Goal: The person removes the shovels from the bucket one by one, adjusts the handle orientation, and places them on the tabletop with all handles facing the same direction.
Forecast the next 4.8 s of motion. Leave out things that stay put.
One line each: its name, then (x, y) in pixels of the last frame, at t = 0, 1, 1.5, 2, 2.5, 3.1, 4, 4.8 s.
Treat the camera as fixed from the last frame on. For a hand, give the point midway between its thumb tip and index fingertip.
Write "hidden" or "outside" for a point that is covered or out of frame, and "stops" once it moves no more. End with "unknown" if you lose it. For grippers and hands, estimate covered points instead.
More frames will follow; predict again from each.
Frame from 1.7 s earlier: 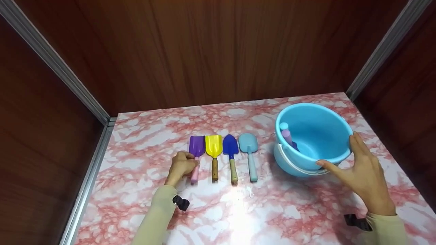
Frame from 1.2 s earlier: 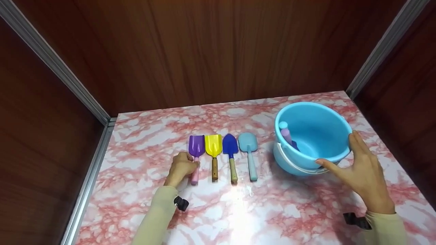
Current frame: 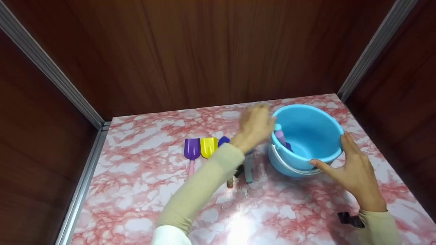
purple shovel with pink handle: (283, 141) (280, 136) (278, 134) (307, 142) (311, 133) (296, 121) (241, 125) (201, 140)
left hand: (276, 114) (293, 139) (299, 143) (306, 136) (308, 134) (292, 125) (245, 128) (207, 145)

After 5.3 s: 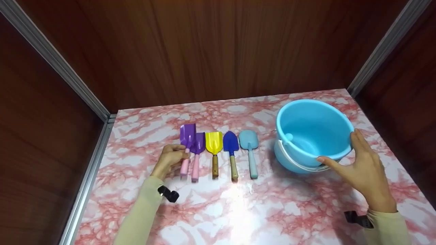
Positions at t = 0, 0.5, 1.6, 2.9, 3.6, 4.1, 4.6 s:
purple shovel with pink handle: (187, 146) (179, 149) stops
light blue pointed trowel: (290, 137) (290, 137) (290, 137) (290, 137) hidden hidden (307, 148)
left hand: (191, 149) (183, 155) (182, 157) (262, 108) (304, 131) unknown

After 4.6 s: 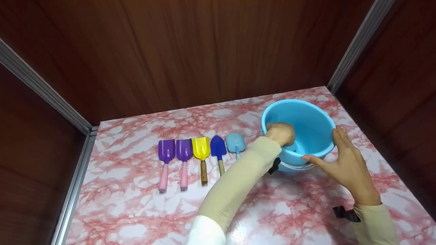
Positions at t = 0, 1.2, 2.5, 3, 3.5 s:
light blue pointed trowel: (292, 147) (265, 109) (160, 147) (148, 158) (147, 161)
left hand: (292, 136) (264, 112) (165, 152) (151, 162) (150, 165)

